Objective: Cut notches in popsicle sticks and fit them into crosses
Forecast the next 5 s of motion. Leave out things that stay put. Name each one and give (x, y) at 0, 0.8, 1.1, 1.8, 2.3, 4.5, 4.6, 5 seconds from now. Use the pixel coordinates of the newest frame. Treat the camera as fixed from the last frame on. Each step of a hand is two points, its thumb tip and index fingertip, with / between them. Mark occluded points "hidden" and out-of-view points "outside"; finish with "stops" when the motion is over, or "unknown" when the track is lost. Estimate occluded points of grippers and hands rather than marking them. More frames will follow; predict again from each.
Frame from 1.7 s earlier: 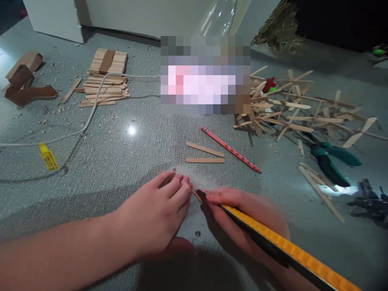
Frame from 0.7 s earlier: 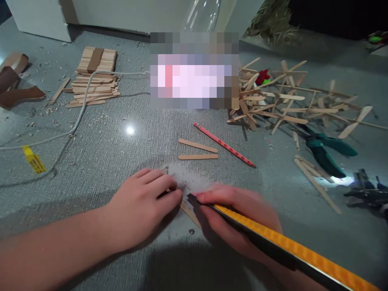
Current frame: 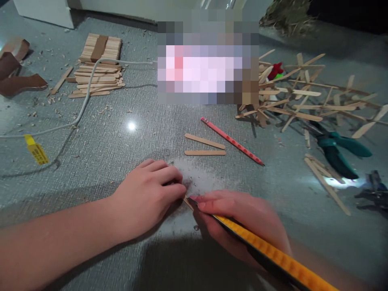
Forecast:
yellow and black utility knife: (264, 251) (244, 256) (236, 260) (227, 265) (226, 259) hidden hidden hidden
wooden popsicle stick: (187, 203) (185, 201) (187, 201) (190, 199) (191, 201) (203, 229) (203, 230) (203, 234)
left hand: (183, 192)/(182, 198) (184, 196)/(181, 200) (184, 196)/(179, 199) (184, 199)/(179, 199) (183, 197)/(177, 201) (186, 233)/(188, 227) (185, 232)/(186, 229) (184, 236)/(183, 235)
right hand: (204, 208)/(201, 219) (203, 220)/(189, 222) (203, 222)/(193, 222) (202, 222)/(188, 227) (199, 220)/(196, 230) unknown

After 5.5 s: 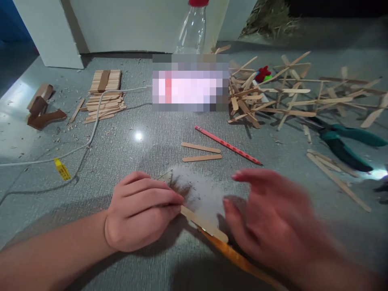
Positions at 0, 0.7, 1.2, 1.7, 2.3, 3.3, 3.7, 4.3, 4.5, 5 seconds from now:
yellow and black utility knife: hidden (221, 228) (225, 236) (224, 233) (221, 235) (225, 239) (224, 240) (222, 232) (214, 236) (226, 204)
wooden popsicle stick: (195, 219) (191, 217) (192, 221) (192, 220) (194, 223) (192, 216) (191, 214) (193, 208) (191, 189) (185, 188)
left hand: (178, 204)/(177, 216) (178, 208)/(174, 214) (179, 209)/(172, 217) (179, 208)/(172, 216) (179, 211)/(173, 218) (176, 213)/(172, 217) (176, 209)/(172, 216) (176, 202)/(176, 207) (173, 186)/(179, 188) (175, 183)/(180, 183)

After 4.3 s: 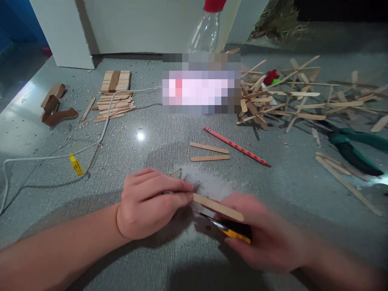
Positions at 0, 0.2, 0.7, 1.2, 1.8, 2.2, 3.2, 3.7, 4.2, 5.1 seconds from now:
yellow and black utility knife: (233, 230) (226, 233) (238, 202) (232, 195) hidden hidden hidden hidden hidden hidden
wooden popsicle stick: (208, 204) (204, 186) (195, 186) stops
left hand: (190, 198)/(190, 203) (186, 183)/(191, 185) (185, 181)/(190, 181) (185, 182)/(189, 184) (182, 184)/(187, 189) stops
right hand: (218, 238)/(207, 239) (222, 245)/(201, 221) (234, 188)/(215, 185) (234, 205)/(213, 188) (232, 212)/(200, 196) (234, 212)/(199, 195) (235, 214)/(198, 193) (237, 215)/(199, 195) (242, 224)/(201, 197) (232, 222)/(198, 196)

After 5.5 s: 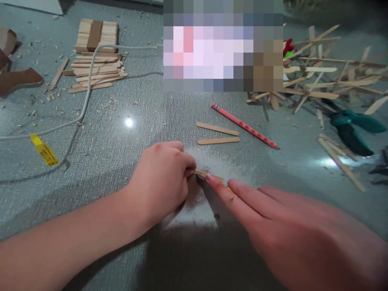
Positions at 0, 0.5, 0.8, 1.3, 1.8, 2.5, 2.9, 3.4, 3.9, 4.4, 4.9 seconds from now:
yellow and black utility knife: (229, 190) (229, 192) (233, 197) (238, 186) (256, 190) (253, 190) (251, 190) (249, 190) (250, 190) (248, 185) (237, 186)
wooden popsicle stick: (201, 174) (203, 174) (203, 174) (213, 157) (225, 172) (226, 176) (222, 175) (221, 176) (224, 180) (242, 191) (234, 194)
left hand: (183, 170)/(192, 178) (182, 170)/(193, 178) (185, 169)/(191, 177) (191, 162)/(197, 166) (189, 177)/(205, 180) (191, 179)/(207, 183) (191, 180)/(204, 183) (191, 178)/(203, 182) (194, 184)/(203, 186) (214, 202)/(212, 203) (235, 200)/(219, 187)
right hand: (254, 213)/(209, 185) (246, 212)/(209, 186) (250, 214)/(208, 187) (232, 186)/(225, 178) (241, 190)/(232, 180) (239, 191)/(230, 180) (239, 191)/(227, 179) (237, 192)/(227, 180) (242, 190)/(230, 183) (245, 185)/(235, 184) (244, 183)/(230, 179)

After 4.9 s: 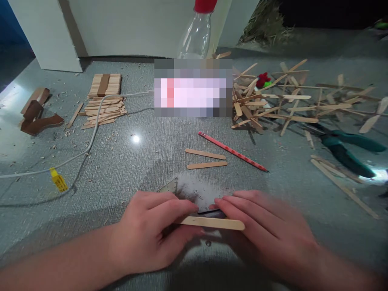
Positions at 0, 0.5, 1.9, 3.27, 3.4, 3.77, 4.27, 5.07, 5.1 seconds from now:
yellow and black utility knife: (221, 213) (219, 214) (225, 213) (244, 193) (237, 192) (263, 210) (290, 230) (268, 239) (270, 239)
wooden popsicle stick: (208, 222) (204, 223) (204, 223) (187, 195) (186, 196) (189, 190) (192, 194) (197, 198) (197, 198)
left hand: (207, 229)/(198, 215) (210, 230)/(201, 221) (205, 227)/(193, 223) (187, 209)/(176, 209) (183, 211)/(174, 220) (180, 217)/(184, 208) (181, 217)/(189, 204) (192, 216)/(198, 214) (192, 216)/(198, 214)
right hand: (227, 211)/(215, 205) (226, 214)/(210, 207) (227, 207)/(214, 203) (233, 189)/(238, 175) (228, 181)/(230, 173) (255, 169)/(232, 174) (229, 214)/(225, 211) (223, 214)/(206, 207) (223, 214)/(205, 209)

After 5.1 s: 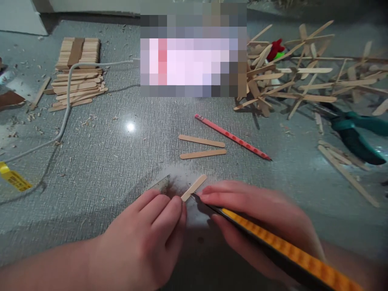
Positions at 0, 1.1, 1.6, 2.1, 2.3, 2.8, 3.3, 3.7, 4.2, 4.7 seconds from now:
yellow and black utility knife: (276, 247) (287, 243) (278, 247) (265, 254) (264, 255) (260, 258) (271, 247) (269, 251) (275, 249) (282, 248)
wooden popsicle stick: (188, 193) (183, 199) stops
left hand: (181, 215)/(189, 211) (184, 220)/(194, 181) (182, 219)/(194, 182) (188, 221)/(193, 181) stops
right hand: (218, 212)/(197, 208) (210, 213)/(197, 215) (204, 218)/(193, 224) (204, 227)/(193, 225) (203, 224)/(190, 227) (204, 227)/(189, 228) (212, 218)/(197, 227) (204, 220)/(191, 225) unknown

